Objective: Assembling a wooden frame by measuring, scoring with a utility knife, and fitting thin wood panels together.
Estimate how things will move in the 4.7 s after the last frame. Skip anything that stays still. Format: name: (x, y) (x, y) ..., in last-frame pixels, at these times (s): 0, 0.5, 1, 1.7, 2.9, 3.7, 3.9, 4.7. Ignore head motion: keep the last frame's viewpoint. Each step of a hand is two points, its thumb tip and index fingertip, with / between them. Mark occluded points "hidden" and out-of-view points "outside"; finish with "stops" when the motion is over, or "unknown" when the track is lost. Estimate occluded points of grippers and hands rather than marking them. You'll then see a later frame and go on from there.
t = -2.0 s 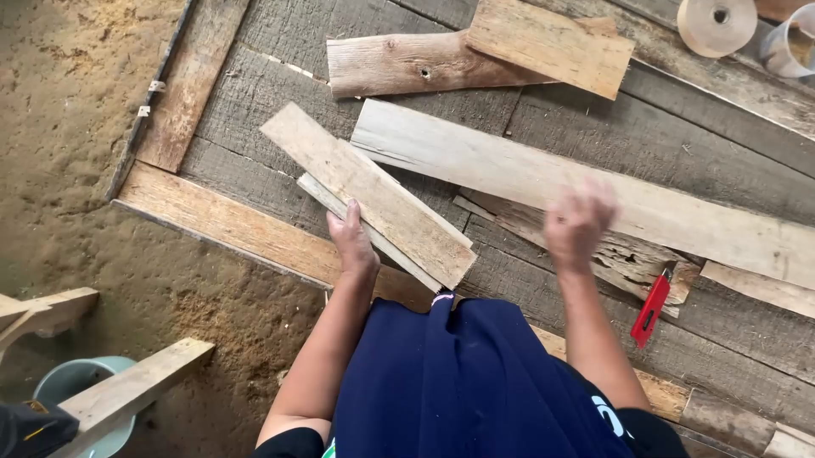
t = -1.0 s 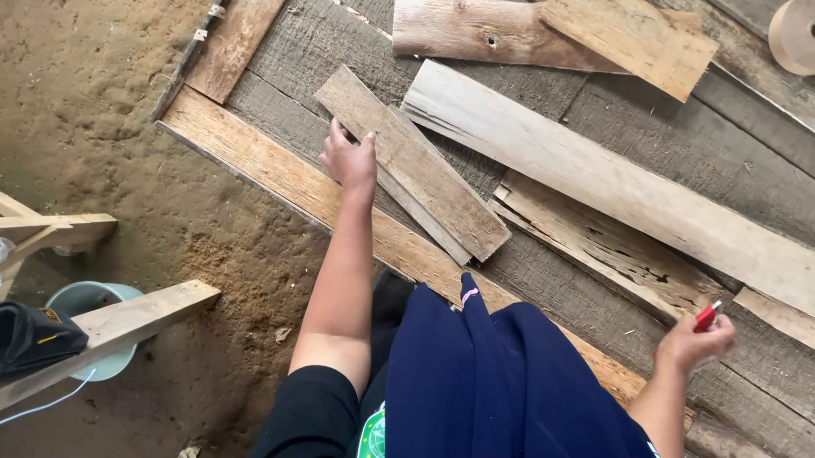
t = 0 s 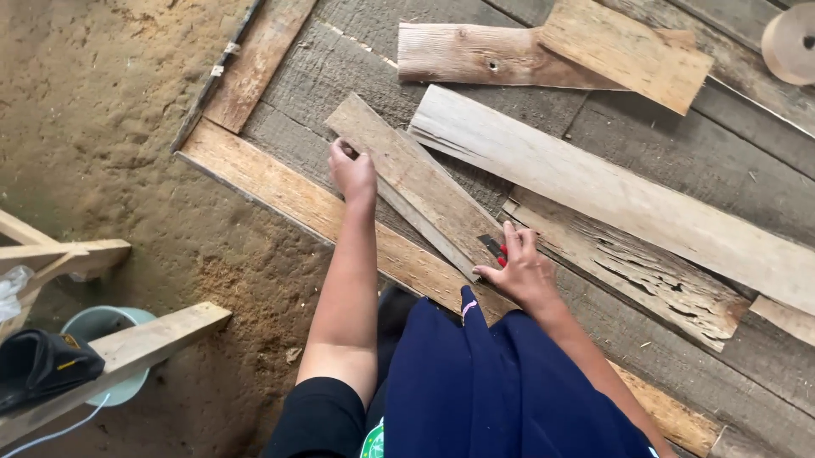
red utility knife: (506, 260) (504, 254) (570, 250) (473, 240) (473, 236) stops
narrow brown wooden slat: (420, 187) (426, 174) (506, 109) (397, 180) (393, 175) (395, 172) (391, 169) (396, 177)
short pale wood panel: (409, 212) (422, 213) (405, 185) (399, 222) (401, 217) stops
left hand: (365, 156)/(349, 141) (392, 179)/(383, 171) (332, 168)/(320, 155) (369, 192)/(350, 162) (401, 188)/(367, 156) (418, 202)/(384, 169) (424, 209)/(384, 169) (431, 208)/(384, 168)
right hand: (477, 269)/(505, 221) (487, 260)/(512, 222) (545, 227)/(563, 215) (460, 262)/(473, 205) (460, 257)/(480, 209) stops

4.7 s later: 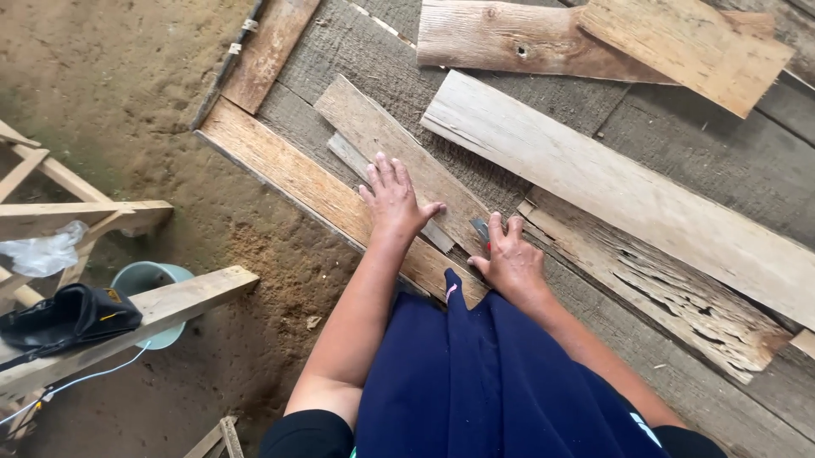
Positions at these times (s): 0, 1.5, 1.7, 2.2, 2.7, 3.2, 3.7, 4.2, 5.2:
red utility knife: (489, 243) (395, 119) (393, 118) (401, 122) (422, 140) (442, 162) (461, 182) (475, 201) (499, 229)
narrow brown wooden slat: (407, 172) (422, 181) (421, 178) (420, 174) (414, 174) (414, 172) (410, 166) stops
short pale wood panel: (414, 214) (376, 181) (371, 173) (369, 168) (364, 165) (361, 167) (358, 162) (355, 168) (353, 168)
left hand: (442, 208)/(395, 162) (447, 206)/(406, 147) (448, 205)/(405, 146) (445, 204)/(405, 144) (436, 197)/(401, 142) (440, 199)/(401, 145) (439, 196)/(396, 141) (436, 196)/(389, 144) (436, 198)/(390, 145)
right hand: (473, 260)/(497, 213) (402, 135)/(405, 119) (401, 135)/(404, 118) (409, 145)/(412, 118) (436, 154)/(432, 136) (452, 176)/(453, 159) (478, 196)/(472, 180) (493, 216)/(486, 199) (481, 243)/(502, 213)

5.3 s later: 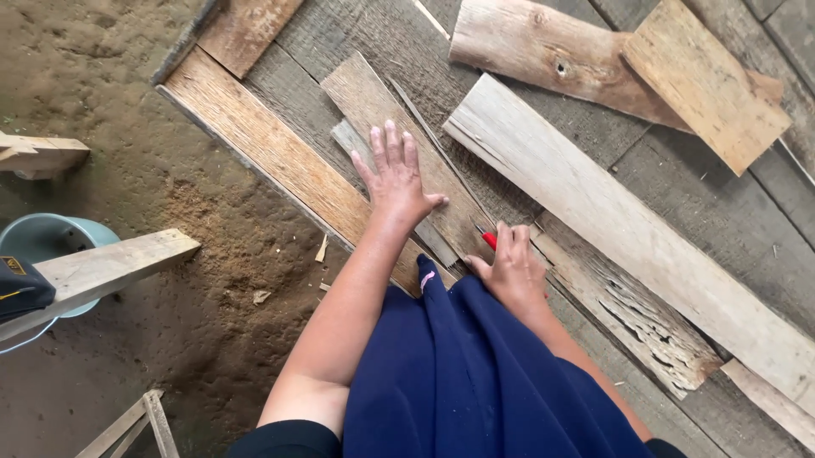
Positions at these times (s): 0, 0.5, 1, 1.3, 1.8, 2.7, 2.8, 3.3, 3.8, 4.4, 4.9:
red utility knife: (492, 242) (492, 242) (574, 225) (573, 231) (574, 232) (588, 241) (595, 245) (563, 245) (523, 244) (438, 221) (431, 223)
narrow brown wooden slat: (414, 162) (421, 165) (548, 94) (549, 97) (554, 97) (599, 97) (608, 100) (557, 104) (523, 99) (428, 100) (430, 99)
short pale wood panel: (354, 149) (360, 146) (418, 168) (420, 172) (422, 174) (337, 164) (375, 135) (381, 140) (343, 147) (351, 122) (353, 124)
long thin wood sliver: (439, 151) (439, 151) (439, 151) (457, 144) (493, 149) stops
left hand: (441, 201)/(405, 135) (434, 183)/(403, 129) (441, 193)/(460, 168) (449, 195)/(464, 178) (414, 142)/(386, 110) (528, 132)/(521, 145) (504, 188)/(511, 177) (418, 187)/(427, 115) (389, 123)/(399, 118) (412, 129)/(416, 81) (428, 153)/(433, 100)
right hand: (470, 260)/(501, 226) (473, 267)/(508, 221) (527, 242)/(571, 210) (526, 247)/(572, 216) (527, 248)/(573, 217) (542, 247)/(589, 226) (543, 254)/(590, 230) (514, 255)/(561, 228) (479, 255)/(527, 227) (405, 228)/(455, 209) (401, 228)/(452, 211)

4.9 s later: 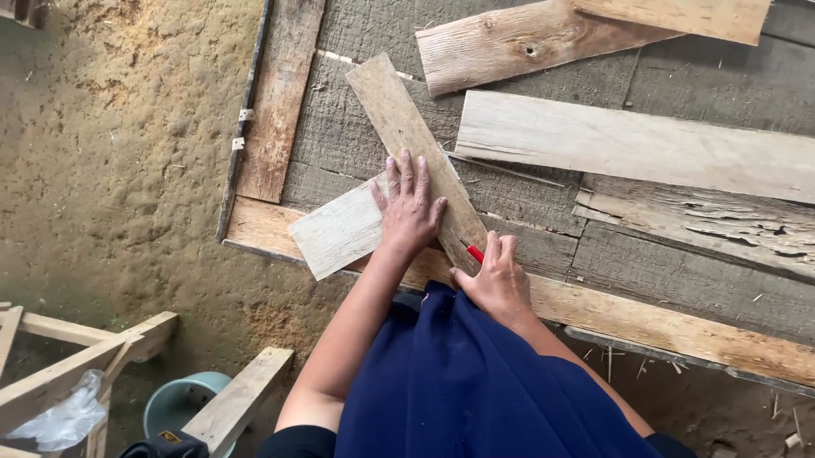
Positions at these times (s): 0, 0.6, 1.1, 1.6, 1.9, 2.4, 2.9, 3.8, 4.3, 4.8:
red utility knife: (479, 256) (488, 267) (485, 268) (483, 268) (492, 226) (445, 164) (445, 166) (467, 214) (472, 199) (442, 165)
left hand: (444, 201)/(423, 158) (443, 203)/(422, 159) (445, 202)/(427, 159) (448, 214)/(427, 160) (447, 213)/(423, 162) (444, 213)/(423, 166) stops
right hand: (456, 274)/(492, 235) (451, 276)/(492, 230) (450, 278)/(490, 229) (450, 279)/(487, 231) (477, 239)/(490, 218) (449, 179)/(454, 166) (444, 183)/(456, 172) (470, 230)/(479, 222) (470, 209)/(477, 207) (442, 176)/(455, 170)

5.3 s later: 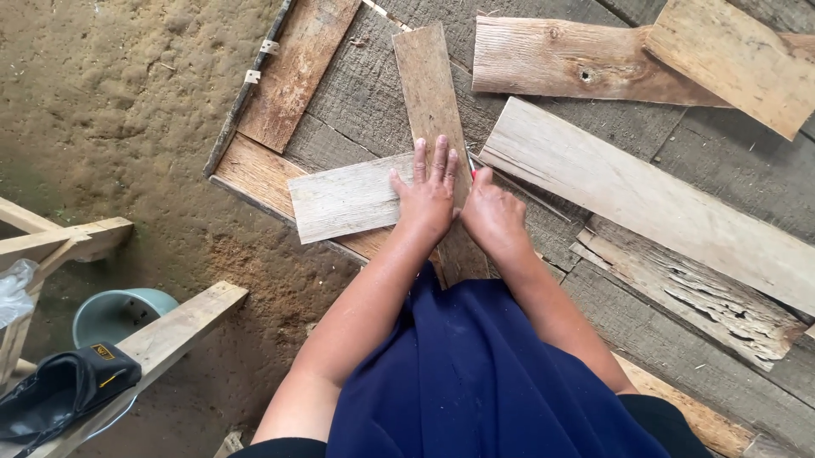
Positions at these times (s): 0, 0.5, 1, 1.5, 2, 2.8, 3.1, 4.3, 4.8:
red utility knife: (476, 176) (481, 216) (481, 177) (475, 172) (483, 223) (491, 237) (534, 257) (584, 258) (557, 258)
narrow brown wooden slat: (442, 153) (438, 153) (441, 156) (440, 152) (438, 153) (441, 152) (502, 111) (594, 116) (532, 129)
short pale wood panel: (377, 195) (375, 195) (375, 195) (373, 194) (374, 192) (372, 195) (390, 197) (438, 170) (378, 191)
left hand: (454, 212)/(451, 154) (459, 212)/(450, 153) (458, 213)/(449, 154) (453, 210)/(449, 151) (458, 210)/(450, 152) (421, 187)/(410, 143) (422, 171)/(424, 159) (409, 167)/(418, 137) (422, 185)/(432, 144)
right hand: (461, 201)/(481, 189) (481, 231)/(490, 230) (483, 187)/(487, 186) (473, 189)/(482, 185) (480, 238)/(489, 237) (462, 253)/(494, 235) (510, 244)/(525, 233) (565, 240)/(583, 232) (538, 246)/(551, 233)

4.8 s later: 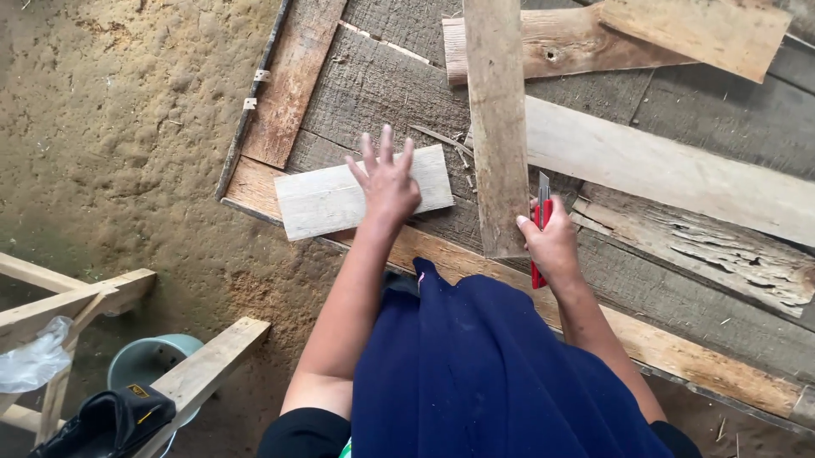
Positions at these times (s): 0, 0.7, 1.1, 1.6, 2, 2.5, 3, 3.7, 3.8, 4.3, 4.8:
red utility knife: (541, 230) (462, 210) (457, 213) (466, 236) (545, 220) (540, 205) (493, 192) (496, 212) (497, 217) (492, 208) (546, 187)
narrow brown wooden slat: (498, 114) (502, 122) (502, 122) (502, 122) (511, 129) (465, 226) stops
short pale wood panel: (364, 192) (360, 192) (360, 191) (362, 190) (368, 215) (376, 236) (365, 230) (349, 167) (350, 164) (343, 172) (413, 226)
long thin wood sliver: (458, 148) (458, 148) (458, 148) (458, 148) (458, 148) (511, 182) (537, 186) (506, 211) (504, 209) (531, 223) (538, 171)
left hand: (404, 180)/(408, 142) (444, 202)/(422, 156) (444, 201)/(424, 154) (445, 201)/(425, 153) (433, 186)/(421, 166) (447, 180)/(442, 184) (446, 192)/(440, 191) (429, 167)/(434, 163) (425, 166)/(431, 162) (419, 166)/(423, 160) (486, 182)/(481, 178)
right hand: (521, 222)/(532, 208) (457, 220)/(465, 216) (453, 223)/(461, 218) (465, 248)/(471, 246) (519, 216)/(545, 202) (533, 212)/(532, 205) (478, 185)/(484, 180) (485, 201)/(487, 195) (491, 204)/(493, 195) (485, 210)/(491, 199) (525, 187)/(528, 173)

